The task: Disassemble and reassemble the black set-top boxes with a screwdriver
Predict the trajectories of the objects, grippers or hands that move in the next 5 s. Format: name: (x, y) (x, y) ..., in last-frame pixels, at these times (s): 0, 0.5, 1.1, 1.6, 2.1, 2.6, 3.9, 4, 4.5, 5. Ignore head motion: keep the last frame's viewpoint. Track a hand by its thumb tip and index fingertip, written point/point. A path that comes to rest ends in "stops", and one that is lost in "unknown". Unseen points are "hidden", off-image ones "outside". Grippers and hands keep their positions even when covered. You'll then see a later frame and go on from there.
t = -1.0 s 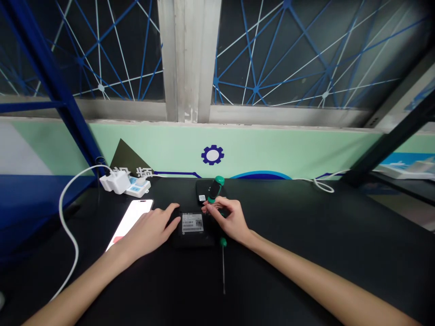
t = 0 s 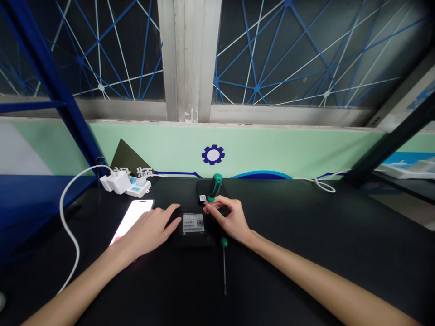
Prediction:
green and black screwdriver: (211, 198) (211, 198) (210, 198) (210, 200) (211, 200) (210, 199) (242, 196) (240, 200) (239, 208) (239, 219)
right hand: (207, 205)/(207, 210) (206, 205)/(206, 207) (205, 206)/(209, 209) (206, 205)/(209, 211) (205, 206)/(209, 210) (207, 206)/(204, 208) (232, 191)/(230, 184) (236, 184)/(229, 186) (226, 189)/(225, 185) (225, 194)/(226, 200)

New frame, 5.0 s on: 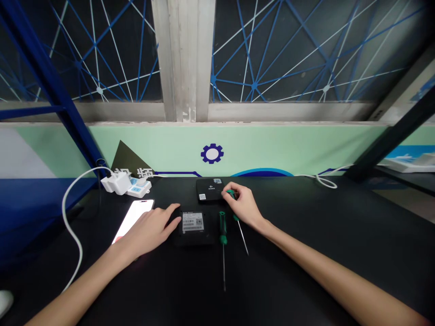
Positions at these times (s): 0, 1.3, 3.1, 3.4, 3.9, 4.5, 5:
black set-top box: (193, 225) (193, 225) (192, 214) (194, 214) (191, 220) (188, 224) (187, 224)
green and black screwdriver: (236, 216) (244, 262) stops
left hand: (179, 217)/(179, 205) (183, 218)/(178, 207) (168, 193)/(172, 193) (171, 195)/(176, 200) (172, 195)/(181, 203) (178, 204)/(180, 203) (175, 206)/(177, 207)
right hand: (224, 192)/(226, 199) (223, 199)/(223, 205) (206, 215)/(203, 196) (208, 213)/(205, 200) (208, 225)/(201, 223) (205, 250)/(196, 239) (206, 241)/(199, 236)

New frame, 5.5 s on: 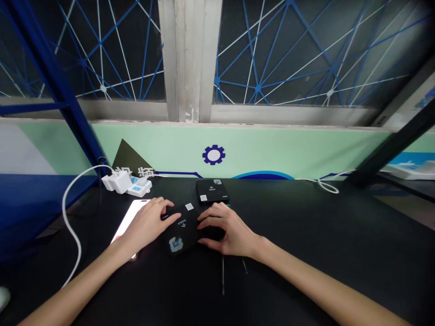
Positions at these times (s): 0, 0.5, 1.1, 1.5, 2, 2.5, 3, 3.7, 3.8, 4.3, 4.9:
black set-top box: (184, 227) (183, 227) (183, 228) (180, 229) (182, 227) (178, 216) (179, 216) (180, 199) (180, 198) (181, 196) (181, 192)
green and black screwdriver: (245, 264) (245, 264) (245, 264) (245, 264) (245, 264) (245, 264) (245, 264) (245, 264) (238, 246) (236, 245) (244, 240)
green and black screwdriver: (223, 259) (223, 259) (223, 259) (223, 259) (223, 259) (223, 259) (223, 259) (223, 259) (223, 243) (223, 243) (234, 241)
left hand: (180, 214)/(174, 209) (179, 214)/(173, 205) (178, 219)/(178, 205) (179, 217)/(165, 212) (180, 219)/(155, 225) (176, 211)/(152, 226) (173, 231)/(188, 214) (178, 218)/(183, 220) (180, 222)/(184, 218) (186, 232)/(187, 212) (188, 231)/(188, 207)
right hand: (200, 242)/(200, 232) (197, 247)/(197, 231) (199, 257)/(195, 232) (201, 248)/(196, 227) (198, 240)/(200, 221) (211, 213)/(211, 212) (215, 213)/(219, 209) (211, 220)/(220, 210) (212, 222)/(219, 211) (216, 220)/(223, 216) (227, 218)/(234, 217)

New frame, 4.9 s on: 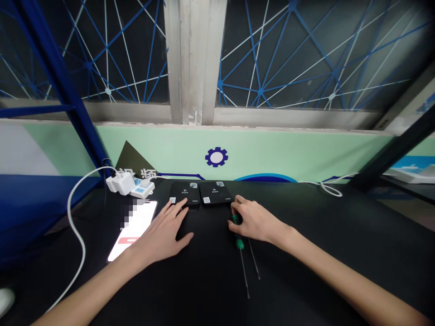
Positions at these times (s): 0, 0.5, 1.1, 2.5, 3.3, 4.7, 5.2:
black set-top box: (215, 194) (215, 194) (215, 196) (210, 233) (208, 236) (209, 225) (204, 229)
green and black screwdriver: (249, 243) (252, 241) (265, 268) stops
green and black screwdriver: (240, 244) (244, 244) (256, 260) stops
left hand: (192, 233)/(191, 209) (193, 232)/(190, 208) (192, 231)/(190, 207) (187, 217)/(193, 210) (193, 227)/(193, 215) (186, 204)/(186, 217) (186, 212)/(186, 211)
right hand: (231, 220)/(238, 219) (229, 221)/(240, 216) (219, 213)/(214, 195) (239, 240)/(216, 245) (216, 251)/(211, 215) (226, 228)/(222, 223) (227, 237)/(220, 243)

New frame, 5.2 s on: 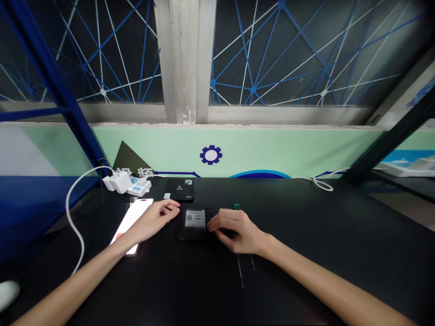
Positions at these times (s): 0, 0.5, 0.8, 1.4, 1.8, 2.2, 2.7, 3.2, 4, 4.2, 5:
green and black screwdriver: (252, 261) (252, 261) (252, 261) (243, 227) (247, 230) (234, 235) (232, 225) (225, 194) (209, 197) stops
left hand: (180, 208)/(181, 208) (185, 219)/(187, 205) (186, 221)/(188, 205) (186, 223)/(189, 208) (185, 224)/(189, 208) (186, 226)/(189, 208) (189, 233)/(188, 208) (186, 238)/(188, 209) stops
right hand: (218, 230)/(210, 236) (235, 202)/(232, 203) (239, 206)/(237, 202) (236, 214)/(231, 210) (237, 217)/(234, 214) (229, 223)/(225, 217) (226, 212)/(220, 203) (234, 187)/(234, 180) (204, 206)/(209, 208) (205, 205)/(208, 208) (206, 203)/(204, 210)

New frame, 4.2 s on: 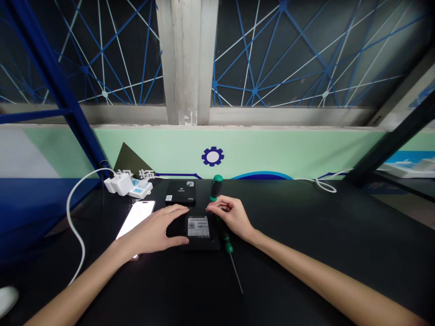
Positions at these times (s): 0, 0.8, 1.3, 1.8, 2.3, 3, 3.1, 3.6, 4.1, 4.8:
left hand: (187, 240)/(190, 210) (187, 239)/(191, 210) (187, 233)/(191, 211) stops

